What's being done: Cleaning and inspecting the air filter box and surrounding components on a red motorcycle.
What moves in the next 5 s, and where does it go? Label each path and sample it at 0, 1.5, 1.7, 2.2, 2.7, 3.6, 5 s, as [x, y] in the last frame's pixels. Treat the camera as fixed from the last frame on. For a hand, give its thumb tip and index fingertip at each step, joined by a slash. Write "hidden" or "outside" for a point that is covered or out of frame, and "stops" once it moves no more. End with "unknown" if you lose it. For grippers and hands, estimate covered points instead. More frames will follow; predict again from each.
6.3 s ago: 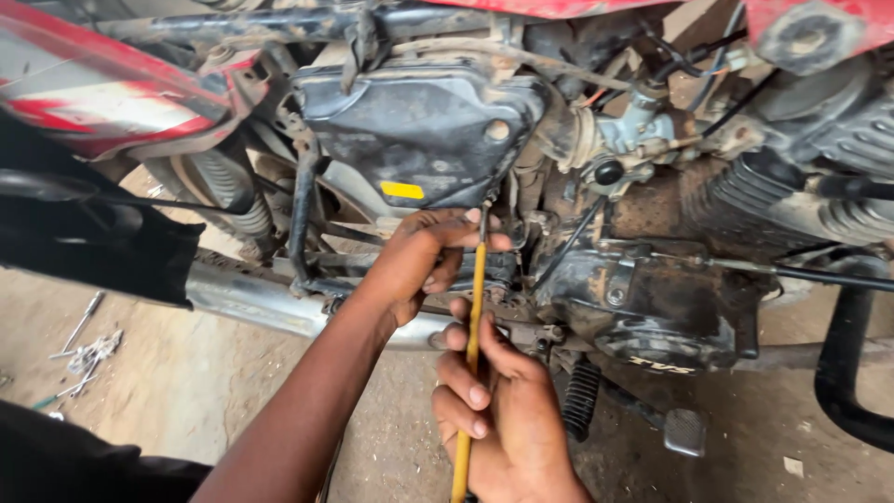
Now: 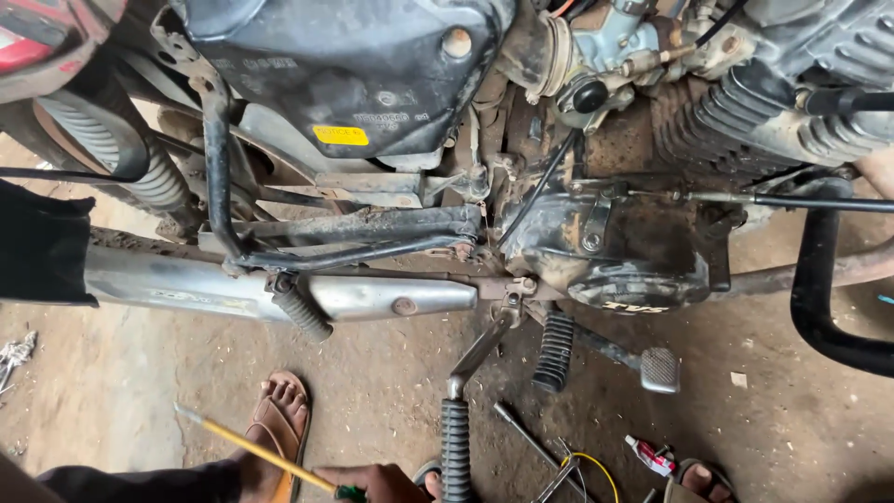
yellow screwdriver with green handle: [279, 462] [327, 356] [327, 348] [335, 339] [334, 338] [279, 346] [148, 343]
small metal screw: hidden [230, 193] [240, 185] [246, 172] [245, 176] [167, 92] [157, 23]
left hand: [85, 164]/[115, 202] [219, 163]/[240, 164] [234, 161]/[246, 152] [231, 162]/[241, 151] [235, 162]/[245, 152] [138, 71]/[159, 87] [133, 23]/[158, 28]
right hand: outside/[321, 475] [350, 449]/[343, 418] [351, 446]/[343, 413] [354, 438]/[347, 403] [356, 437]/[349, 401] [298, 491]/[279, 423] outside/[97, 466]

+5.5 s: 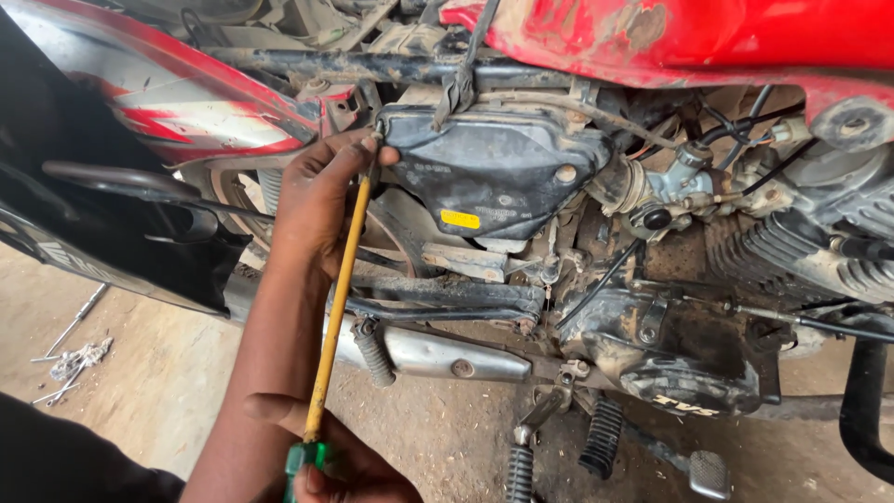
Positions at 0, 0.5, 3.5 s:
yellow screwdriver with green handle: [331, 335] [298, 324] [339, 315]
left hand: [367, 143]/[375, 138] [355, 140]/[372, 140] [235, 307]/[245, 322]

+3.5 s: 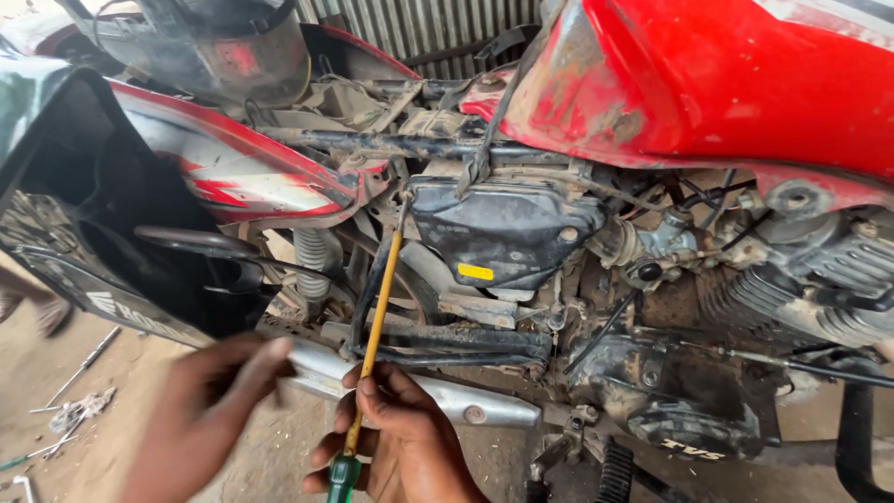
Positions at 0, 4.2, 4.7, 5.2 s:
yellow screwdriver with green handle: [369, 363] [362, 359] [364, 358] [325, 348]
left hand: [274, 354]/[279, 367] [386, 252]/[404, 237] [392, 251]/[407, 241] [372, 237]/[399, 238]

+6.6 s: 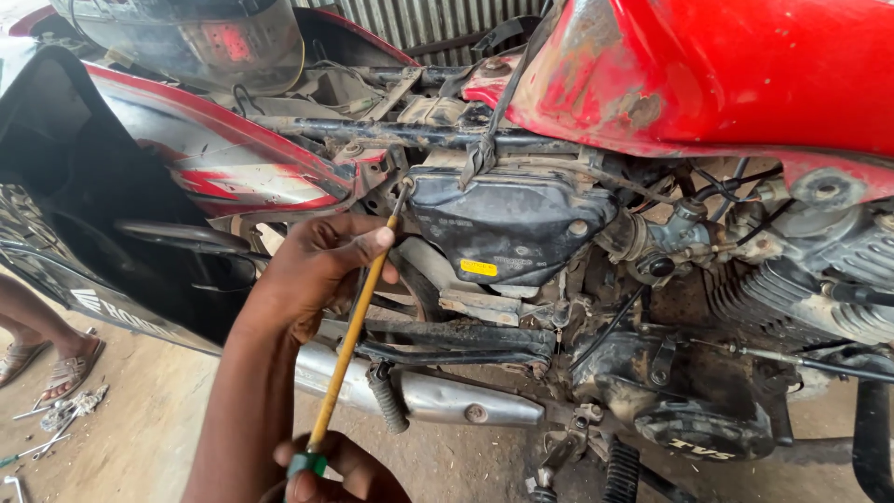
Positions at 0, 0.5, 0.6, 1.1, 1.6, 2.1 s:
yellow screwdriver with green handle: [344, 361] [329, 358] [325, 358] [323, 356] [328, 363] [330, 352]
left hand: [387, 232]/[396, 235] [395, 234]/[390, 248] [397, 230]/[391, 244] [398, 223]/[395, 237] [404, 223]/[394, 249] [403, 229]/[396, 245]
right hand: [303, 471]/[293, 459] [307, 483]/[281, 454] [301, 485]/[281, 457] [258, 487]/[260, 459] [278, 457]/[274, 443] [282, 453]/[279, 437]

